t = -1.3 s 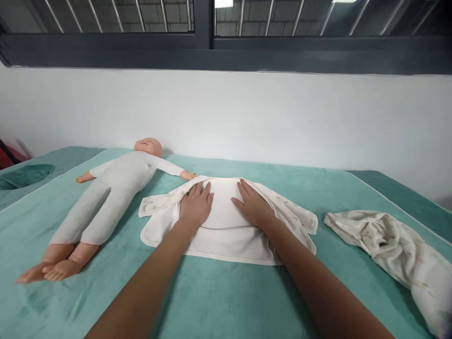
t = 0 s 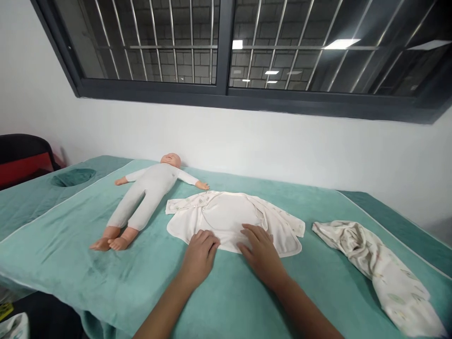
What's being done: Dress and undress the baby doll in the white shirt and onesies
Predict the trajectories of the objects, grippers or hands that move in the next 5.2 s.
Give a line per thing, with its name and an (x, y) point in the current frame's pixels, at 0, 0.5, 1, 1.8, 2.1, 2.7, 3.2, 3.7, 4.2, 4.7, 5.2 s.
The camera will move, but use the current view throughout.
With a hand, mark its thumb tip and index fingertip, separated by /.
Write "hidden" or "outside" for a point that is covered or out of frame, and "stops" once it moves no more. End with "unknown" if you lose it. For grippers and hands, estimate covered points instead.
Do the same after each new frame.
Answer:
left hand: (217, 243)/(221, 247) (220, 246)/(223, 245) (176, 210)/(174, 206) (186, 208)/(188, 203) (186, 209)/(187, 203) (186, 209)/(187, 202) (186, 208)/(187, 201) (187, 208)/(187, 201) (179, 205)/(175, 201) (177, 206)/(177, 199) (175, 204)/(169, 196)
right hand: (241, 243)/(241, 233) (252, 253)/(251, 254) (238, 238)/(239, 241) (219, 210)/(228, 200) (233, 206)/(242, 198) (278, 221)/(274, 216) (306, 213)/(306, 208) (269, 212)/(269, 204) (275, 217)/(280, 211) (226, 211)/(226, 205) (215, 210)/(218, 202)

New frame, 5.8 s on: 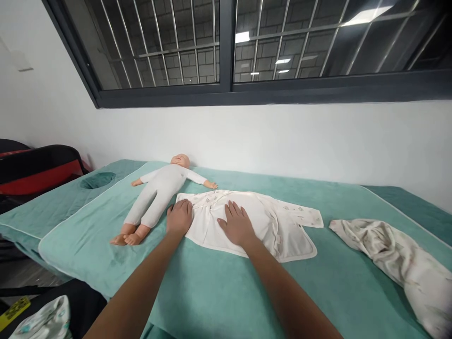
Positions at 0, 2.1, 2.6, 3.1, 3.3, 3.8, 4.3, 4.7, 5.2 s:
baby doll: (166, 182) (163, 180) (165, 180) (182, 177) (214, 191) (250, 216) (246, 214) (240, 206) (249, 215)
white baby shirt: (242, 223) (240, 225) (240, 225) (240, 225) (240, 225) (240, 225) (230, 229) (231, 229) (227, 224)
left hand: (190, 204)/(191, 203) (158, 181)/(155, 181) (153, 176)/(162, 180) (169, 173)/(176, 172) (202, 185)/(205, 183) (234, 204)/(237, 213) (224, 210)/(229, 214) (207, 200)/(207, 202) (207, 189)/(207, 197)
right hand: (220, 218)/(226, 205) (183, 177)/(190, 173) (176, 162)/(183, 170) (191, 149)/(200, 157) (217, 157)/(225, 167) (251, 182)/(258, 193) (204, 201)/(211, 201) (211, 190)/(212, 193) (218, 194)/(219, 196)

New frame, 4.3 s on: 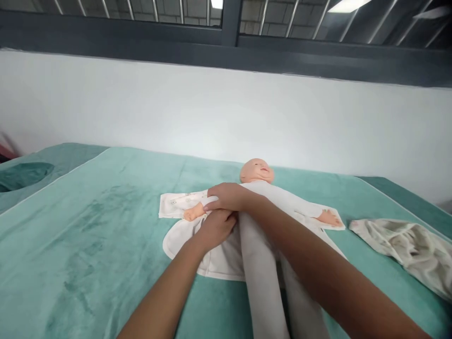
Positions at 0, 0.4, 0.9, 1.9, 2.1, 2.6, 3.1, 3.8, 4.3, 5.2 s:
baby doll: (267, 226) (270, 224) (272, 228) (267, 223) (267, 225) (258, 228) (259, 229) (257, 236) stops
white baby shirt: (237, 240) (237, 239) (236, 237) (236, 235) (235, 228) (245, 220) (230, 235) (245, 225) (250, 226) (261, 225)
left hand: (232, 218)/(239, 223) (206, 205)/(205, 206) (208, 191)/(207, 203) (216, 188)/(213, 196) (227, 182)/(224, 190) (232, 172)/(239, 175) (239, 195)/(237, 199) (224, 272)/(230, 262) (245, 280)/(255, 278) (313, 228)/(316, 220)
right hand: (204, 208)/(212, 206) (219, 196)/(217, 198) (223, 197)/(223, 199) (278, 176)/(279, 194) (268, 177)/(270, 195) (259, 178)/(260, 196) (257, 179)/(262, 195) (265, 177)/(263, 188) (251, 188)/(249, 182) (322, 204)/(315, 205)

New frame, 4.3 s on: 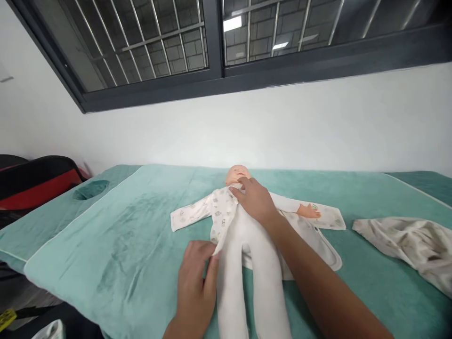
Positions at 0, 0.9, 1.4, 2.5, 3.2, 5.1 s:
baby doll: (245, 229) (245, 229) (239, 230) (239, 232) (233, 223) (233, 223)
white baby shirt: (237, 221) (267, 230) (266, 221) (290, 225) (275, 228) (214, 222)
white printed baby pants: (413, 246) (413, 246) (413, 246) (413, 246) (413, 246) (437, 253)
left hand: (214, 253)/(221, 252) (277, 219)/(284, 213) (292, 208)/(297, 204) (277, 194)/(277, 183) (264, 207)/(268, 194) (210, 212)/(217, 208)
right hand: (235, 188)/(237, 185) (314, 203)/(309, 205) (325, 209)/(320, 206) (297, 218)/(280, 198) (278, 245)/(258, 214) outside

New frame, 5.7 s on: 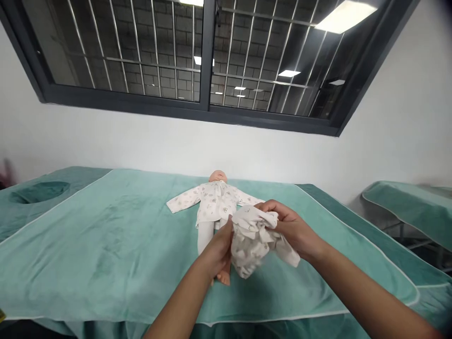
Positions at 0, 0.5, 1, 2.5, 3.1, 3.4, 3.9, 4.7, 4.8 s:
white printed baby pants: (254, 240) (236, 245) (223, 259) (239, 274) (229, 255) (230, 260) (221, 289) (227, 260) (228, 258)
left hand: (240, 218)/(251, 223) (212, 223)/(218, 226) (223, 217)/(218, 214) (233, 232)/(233, 220) (218, 219)/(220, 202) (224, 261)/(231, 237) (223, 263)/(222, 267) (235, 220)/(237, 220) (234, 216)/(235, 218)
right hand: (264, 223)/(262, 217) (272, 240)/(267, 227) (225, 222)/(224, 212) (233, 224)/(228, 229) (233, 205)/(216, 210) (241, 216)/(223, 216) (234, 277)/(233, 281) (243, 234)/(239, 236) (241, 228)/(239, 232)

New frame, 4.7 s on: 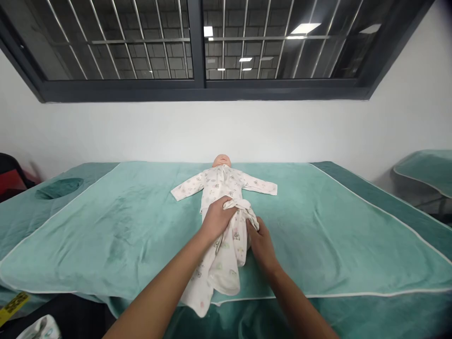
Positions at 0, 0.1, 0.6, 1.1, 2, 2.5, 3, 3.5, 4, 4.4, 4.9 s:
white printed baby pants: (222, 250) (223, 249) (224, 231) (223, 232) (214, 232) (214, 232) (216, 233) (220, 250) (218, 256) (218, 253) (218, 259)
left hand: (237, 206)/(240, 206) (237, 202)/(239, 203) (235, 192)/(234, 194) (220, 200)/(217, 201) (218, 189)/(219, 190) (214, 191)/(219, 192) (219, 207)/(222, 205) (205, 226)/(207, 223) unknown
right hand: (247, 219)/(244, 221) (245, 213)/(244, 217) (245, 198)/(243, 199) (244, 206)/(241, 201) (218, 207)/(212, 203) (215, 204)/(210, 204) (215, 201)/(209, 202) (213, 231)/(218, 226) (219, 231)/(216, 234) (214, 234)/(219, 233) (219, 239)/(223, 232)

